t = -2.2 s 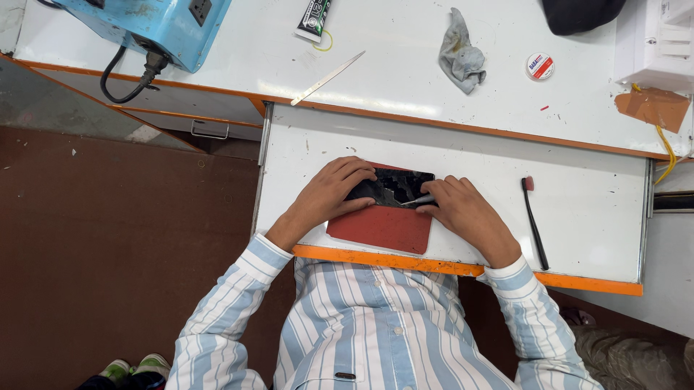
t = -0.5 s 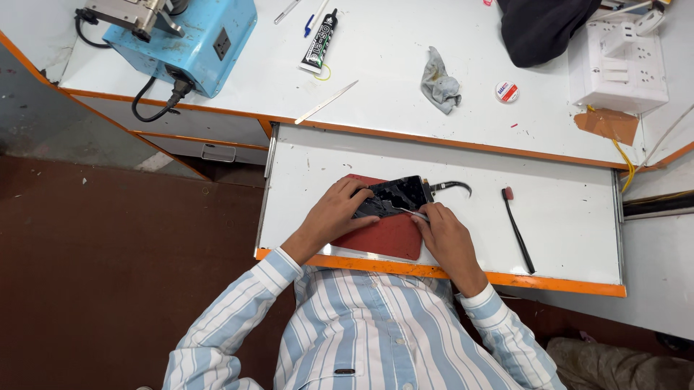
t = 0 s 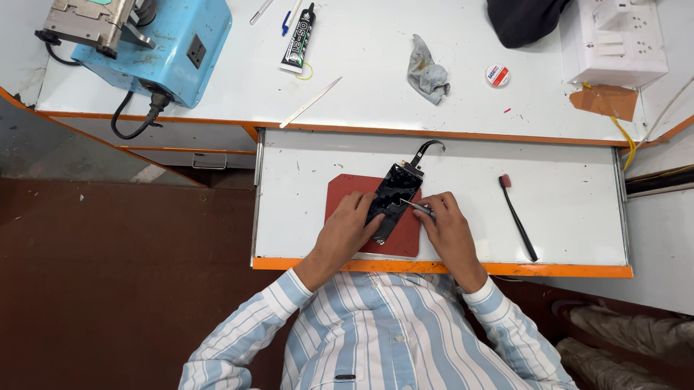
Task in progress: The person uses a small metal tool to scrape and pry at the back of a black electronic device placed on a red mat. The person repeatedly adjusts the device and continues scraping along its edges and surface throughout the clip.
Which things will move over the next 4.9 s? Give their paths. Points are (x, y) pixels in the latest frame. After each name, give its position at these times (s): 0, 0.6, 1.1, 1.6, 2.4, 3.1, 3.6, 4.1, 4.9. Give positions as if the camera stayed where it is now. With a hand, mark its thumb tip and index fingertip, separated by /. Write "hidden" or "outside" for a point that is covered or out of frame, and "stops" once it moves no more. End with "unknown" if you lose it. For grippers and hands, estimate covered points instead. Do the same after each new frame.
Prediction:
small metal scraping tool: (421, 208) (411, 222) (415, 215) (412, 213) (412, 208) (417, 210) (412, 200) stops
left hand: (383, 219)/(374, 196) (383, 225)/(381, 204) (384, 225)/(381, 204) (387, 227)/(389, 203) (390, 227)/(385, 201) stops
right hand: (416, 212)/(421, 204) (402, 227)/(416, 224) (412, 222)/(416, 213) (419, 218)/(414, 208) (425, 212)/(417, 203) (422, 201)/(426, 195) (417, 201)/(419, 194) (415, 205)/(420, 197) (419, 196)/(425, 192)

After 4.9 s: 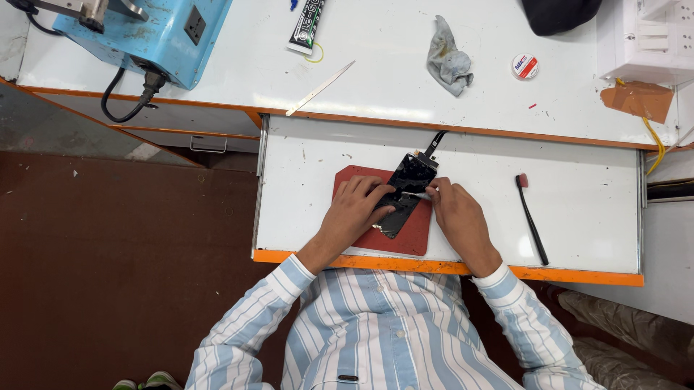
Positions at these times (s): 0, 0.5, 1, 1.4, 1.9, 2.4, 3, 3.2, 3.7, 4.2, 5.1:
right hand: (428, 192)/(435, 187) (423, 206)/(426, 194) (426, 194)/(431, 196) (426, 199)/(430, 189) (425, 202)/(429, 191) (423, 207)/(426, 196) (424, 211)/(428, 201) (425, 203)/(426, 195) (426, 208)/(429, 195) stops

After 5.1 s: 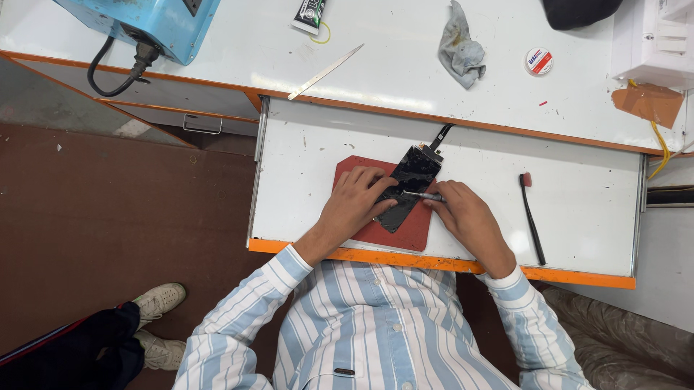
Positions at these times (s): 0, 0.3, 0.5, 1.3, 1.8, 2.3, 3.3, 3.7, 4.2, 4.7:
small metal scraping tool: (425, 195) (424, 193) (426, 196) (423, 195) (426, 195) (422, 193) (428, 198) (424, 196) (428, 204) (445, 203)
right hand: (426, 202)/(432, 192) (432, 194)/(435, 190) (424, 205)/(434, 193) (431, 196)/(432, 190) (424, 202)/(429, 191) (427, 194)/(429, 189) (425, 203)/(430, 194) (429, 197)/(430, 192) (421, 213)/(434, 204) (444, 205)/(443, 204)

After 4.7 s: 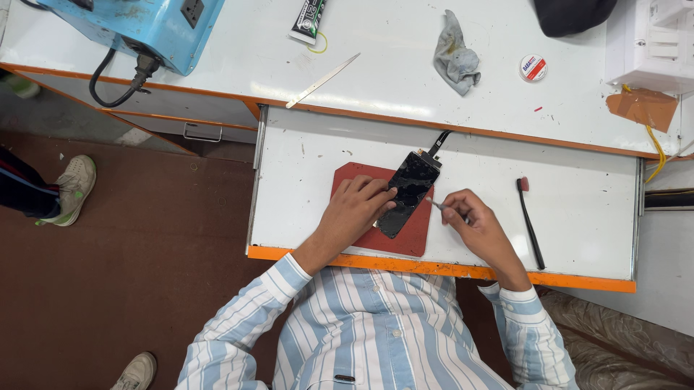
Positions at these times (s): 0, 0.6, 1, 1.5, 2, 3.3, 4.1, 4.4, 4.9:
small metal scraping tool: (444, 208) (434, 201) (425, 204) (429, 206) (430, 210) (422, 203) stops
left hand: (393, 210)/(393, 191) (391, 225)/(389, 182) (387, 225)/(381, 184) (389, 225)/(382, 185) (376, 217)/(388, 179) (372, 208)/(395, 182) stops
right hand: (443, 211)/(442, 209) (432, 210)/(438, 198) (428, 212)/(434, 203) (429, 213)/(434, 202) (427, 217)/(431, 205) (427, 212)/(426, 200) (428, 211)/(427, 201) (423, 216)/(425, 203) (425, 209)/(425, 200)

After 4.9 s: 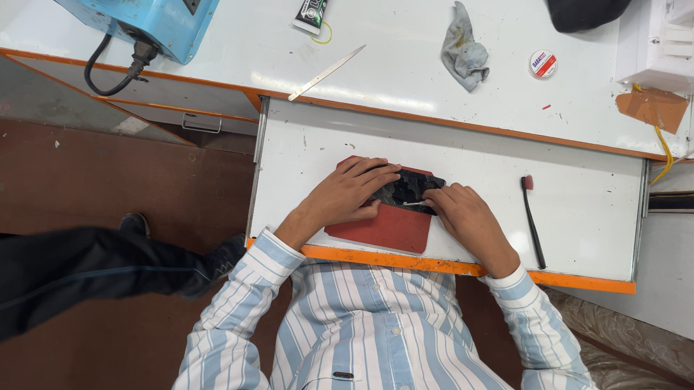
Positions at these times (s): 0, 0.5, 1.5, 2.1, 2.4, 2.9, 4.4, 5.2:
small metal scraping tool: (422, 203) (421, 205) (431, 203) (423, 210) (420, 208) (403, 237) (426, 219) (426, 220)
left hand: (376, 203)/(395, 178) (375, 203)/(395, 177) (398, 212)/(401, 186) (408, 207)/(409, 201) (399, 188)/(405, 200) (310, 118)/(315, 113) (321, 143)/(321, 131) (383, 210)/(384, 169)
right hand: (427, 205)/(427, 197) (426, 209)/(426, 196) (430, 207)/(430, 201) (428, 213)/(424, 209) (427, 212)/(419, 209) (408, 237)/(399, 244) (428, 230)/(432, 217) (433, 228)/(431, 213)

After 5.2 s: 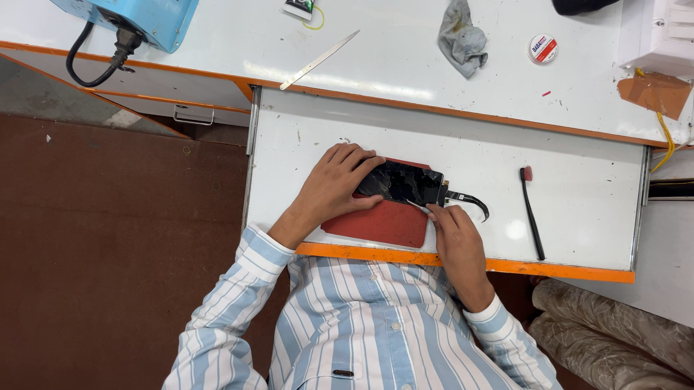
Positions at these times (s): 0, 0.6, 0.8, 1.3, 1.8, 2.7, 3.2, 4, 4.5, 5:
black phone screen with flex cable: (399, 182) (399, 183) (398, 184) (403, 179) (404, 180) (403, 179) (403, 180) (405, 182) (412, 195) (412, 193)
small metal scraping tool: (424, 211) (422, 212) (420, 215) (428, 201) (429, 204) (425, 206) (427, 208) (431, 209) (445, 208) (443, 209)
left hand: (380, 202)/(380, 160) (378, 200)/(379, 163) (377, 200)/(380, 165) (388, 201)/(381, 163) (396, 207)/(379, 169) (394, 205)/(376, 170) (395, 205)/(376, 170) (392, 213)/(382, 180) (410, 237)/(406, 214) (407, 223)/(418, 198)
right hand: (431, 219)/(429, 204) (429, 218)/(429, 208) (417, 223)/(426, 213) (437, 211)/(436, 200) (433, 209)/(434, 201) (422, 215)/(430, 203) (424, 214)/(428, 205) (427, 214)/(433, 206) (440, 211)/(445, 201) (437, 211)/(444, 202)

